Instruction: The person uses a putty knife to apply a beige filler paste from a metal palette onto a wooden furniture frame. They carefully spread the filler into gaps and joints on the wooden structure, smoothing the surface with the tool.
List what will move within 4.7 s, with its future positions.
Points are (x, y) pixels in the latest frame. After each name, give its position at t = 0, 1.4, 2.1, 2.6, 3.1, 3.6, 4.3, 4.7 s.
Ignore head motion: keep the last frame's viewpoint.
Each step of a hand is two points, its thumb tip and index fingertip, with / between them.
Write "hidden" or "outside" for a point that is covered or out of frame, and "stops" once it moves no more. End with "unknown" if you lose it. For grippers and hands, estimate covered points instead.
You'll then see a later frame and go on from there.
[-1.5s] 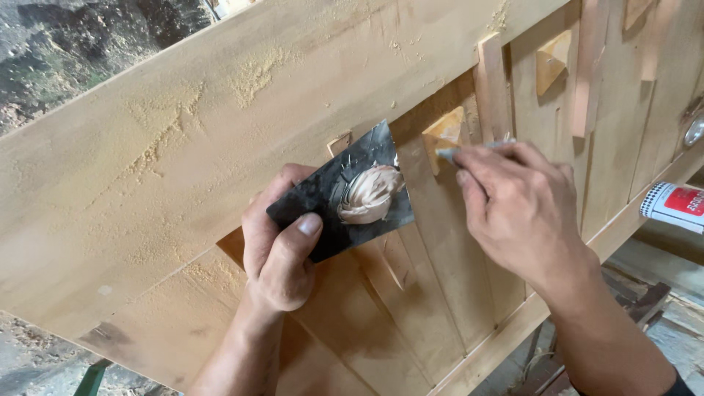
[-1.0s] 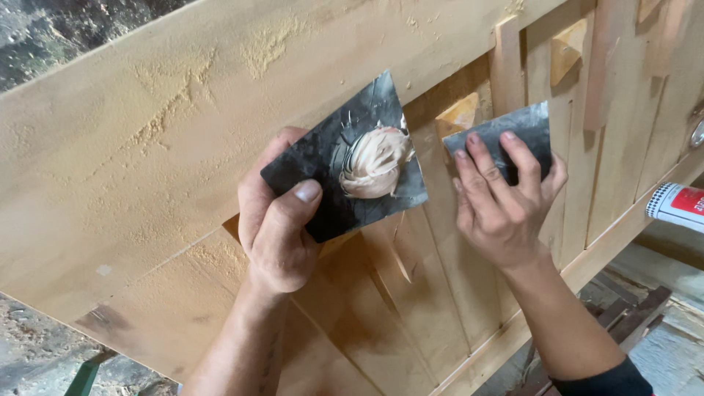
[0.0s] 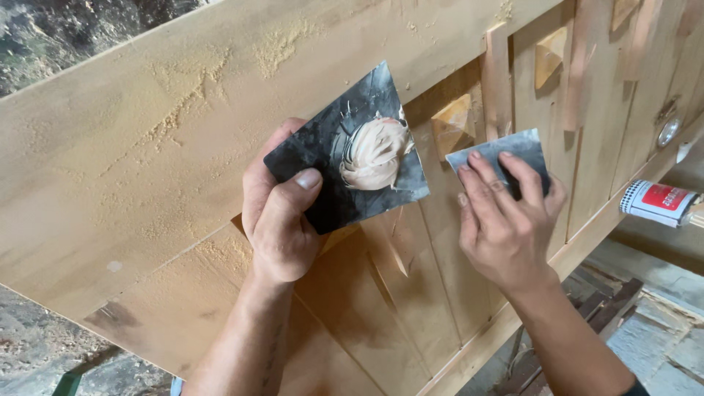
metal palette with beige filler: (354, 154) (376, 193) (379, 257) (351, 284) (209, 208) (221, 214) (214, 222) (186, 223)
flat metal putty scraper: (500, 165) (445, 237) (492, 243) (417, 335) (418, 168) (414, 147) (356, 161) (418, 228)
left hand: (309, 186)/(336, 152) (329, 203)/(349, 165) (345, 248)/(362, 253) (317, 299)/(329, 279) (135, 209)/(208, 155) (142, 214)/(206, 187) (131, 216)/(195, 202) (109, 209)/(181, 177)
right hand: (466, 197)/(463, 171) (452, 273)/(450, 226) (469, 292)/(461, 263) (429, 362)/(420, 331) (406, 206)/(402, 164) (381, 184)/(375, 145) (376, 194)/(364, 152) (435, 239)/(424, 221)

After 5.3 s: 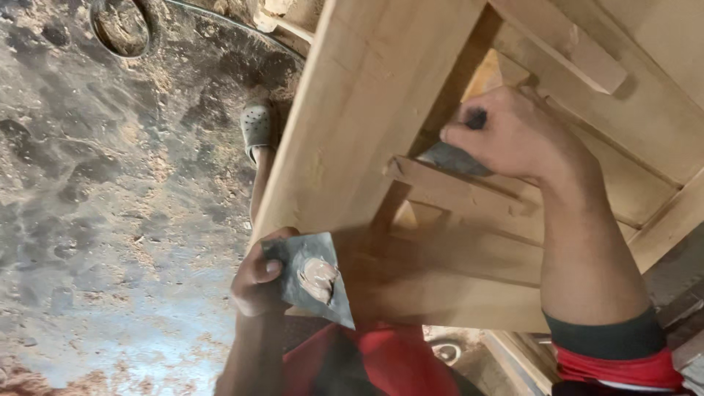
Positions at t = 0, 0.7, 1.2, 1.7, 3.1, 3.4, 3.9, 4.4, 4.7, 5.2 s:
metal palette with beige filler: (309, 277) (291, 169) (308, 144) (308, 147) (310, 153) (316, 149) (299, 137) (277, 130) (287, 135) (286, 133)
flat metal putty scraper: (456, 152) (451, 199) (434, 200) (439, 186) (463, 204) (506, 223) (502, 227) (500, 216) stops
left hand: (269, 267)/(299, 257) (238, 154)/(280, 137) (261, 131)/(299, 123) (260, 133)/(292, 133) (272, 144)/(300, 139) (284, 146)/(299, 137) (262, 140)/(299, 116) (232, 140)/(254, 112) (243, 132)/(263, 104) (242, 135)/(267, 103)
right hand: (450, 135)/(465, 131) (448, 202)/(456, 174) (391, 209)/(409, 186) (414, 197)/(424, 168) (451, 220)/(455, 184) (469, 229)/(499, 199) (462, 234)/(479, 211) (474, 227)/(494, 195) (476, 226)/(492, 198) (459, 225)/(484, 202)

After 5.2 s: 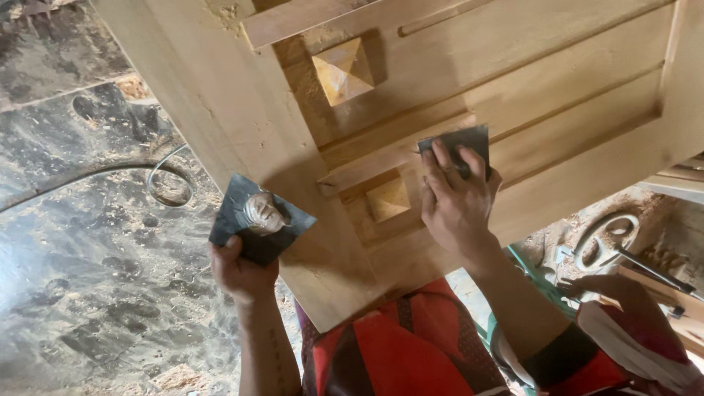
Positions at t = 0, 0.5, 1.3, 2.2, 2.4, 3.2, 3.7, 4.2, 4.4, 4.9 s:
metal palette with beige filler: (259, 218) (267, 208) (267, 204) (257, 203) (259, 205) (257, 203) (254, 203) (288, 221) (344, 232) (372, 296)
flat metal putty scraper: (456, 152) (450, 155) (464, 145) (502, 142) (461, 143) (512, 147) (501, 156) (463, 173) (432, 255) (450, 367)
left hand: (232, 245)/(233, 212) (238, 231)/(238, 208) (248, 224)/(237, 210) (231, 225)/(231, 204) (247, 223)/(233, 212) (235, 226)/(230, 211) (231, 225)/(232, 201) (261, 242)/(268, 207) (321, 251)/(322, 216) (339, 310)/(346, 274)
right hand: (426, 181)/(427, 152) (431, 171)/(430, 142) (452, 169)/(443, 143) (479, 158)/(472, 135) (451, 170)/(448, 148) (483, 172)/(478, 139) (484, 173)/(474, 144) (462, 182)/(449, 161) (463, 262)/(433, 234) (444, 377)/(448, 344)

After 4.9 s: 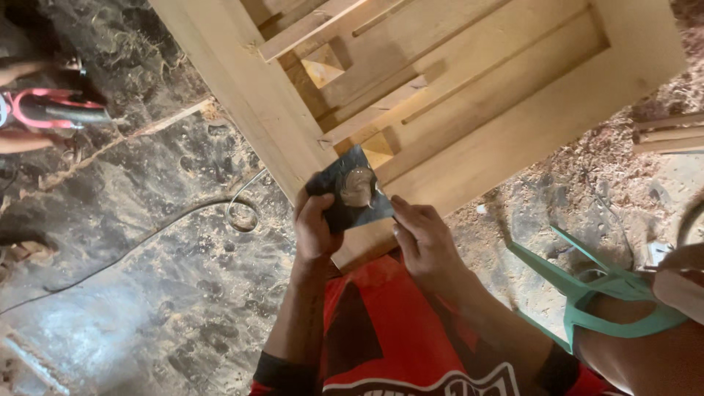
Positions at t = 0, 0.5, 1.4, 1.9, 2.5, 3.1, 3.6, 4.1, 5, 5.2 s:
metal palette with beige filler: (349, 190) (403, 233) (265, 98) (263, 88) (263, 96) (264, 95) (268, 96) (264, 90) (259, 97) (256, 104)
flat metal putty scraper: (398, 216) (463, 253) (386, 145) (382, 140) (390, 132) (387, 144) (387, 145) (373, 177) (373, 151) (373, 142)
left hand: (324, 198)/(328, 176) (404, 252)/(388, 232) (256, 77)/(283, 86) (253, 68)/(281, 78) (254, 75)/(280, 86) (254, 75)/(280, 87) (256, 76)/(282, 85) (250, 70)/(277, 75) (254, 79)/(278, 92) (251, 86)/(274, 99)
right hand: (395, 225)/(392, 198) (461, 270)/(455, 254) (384, 147)/(386, 140) (373, 139)/(377, 130) (368, 133)/(376, 119) (361, 158)/(365, 141) (362, 158)/(365, 136) (379, 177)/(383, 169) (379, 142)/(375, 150) (368, 142)/(375, 142)

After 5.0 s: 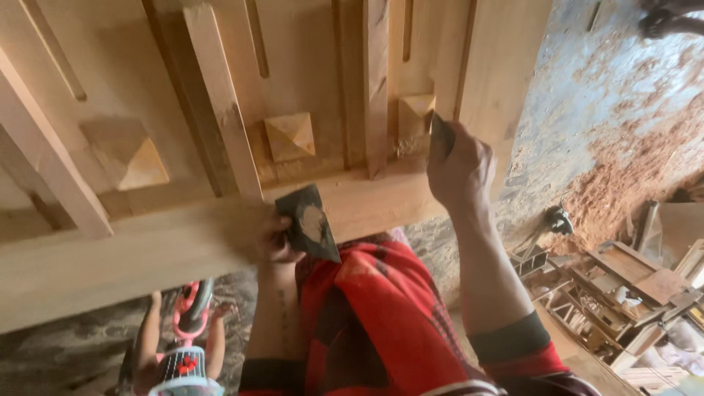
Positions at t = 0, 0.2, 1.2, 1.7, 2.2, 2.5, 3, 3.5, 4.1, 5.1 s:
metal palette with beige filler: (307, 222) (309, 224) (305, 233) (304, 229) (347, 207) (336, 240) (337, 265) (324, 234) (339, 222) (342, 216)
flat metal putty scraper: (441, 136) (426, 126) (438, 145) (439, 147) (410, 250) (389, 275) (398, 292) (422, 277) (488, 196) (455, 134)
left hand: (284, 219)/(304, 196) (287, 221)/(305, 199) (285, 225)/(306, 205) (281, 221)/(303, 198) (323, 215)/(325, 187) (307, 249)/(317, 220) (316, 269)/(322, 250) (307, 247)/(312, 228) (326, 238)/(324, 212) (326, 231)/(323, 211)
right hand: (437, 124)/(436, 129) (425, 136)/(425, 122) (446, 133)/(438, 131) (446, 139)/(441, 121) (413, 265)/(409, 236) (392, 293)/(390, 272) (418, 303)/(398, 292) (430, 282)/(414, 263) (487, 208)/(469, 189) (444, 158)/(433, 149)

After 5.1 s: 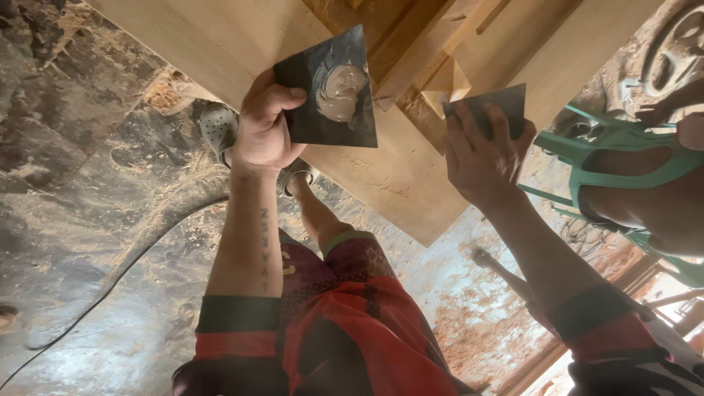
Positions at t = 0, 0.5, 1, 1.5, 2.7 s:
metal palette with beige filler: (328, 91) (330, 91) (329, 90) (393, 160) (652, 197)
flat metal putty scraper: (487, 113) (482, 108) (480, 105) (490, 214) (651, 284)
left hand: (294, 91)/(314, 63) (294, 91)/(315, 66) (296, 91)/(315, 65) (368, 159)/(378, 137) (648, 189)/(654, 183)
right hand: (453, 138)/(454, 118) (444, 132)/(446, 109) (447, 128)/(446, 104) (527, 217)/(495, 180) (678, 282)/(674, 280)

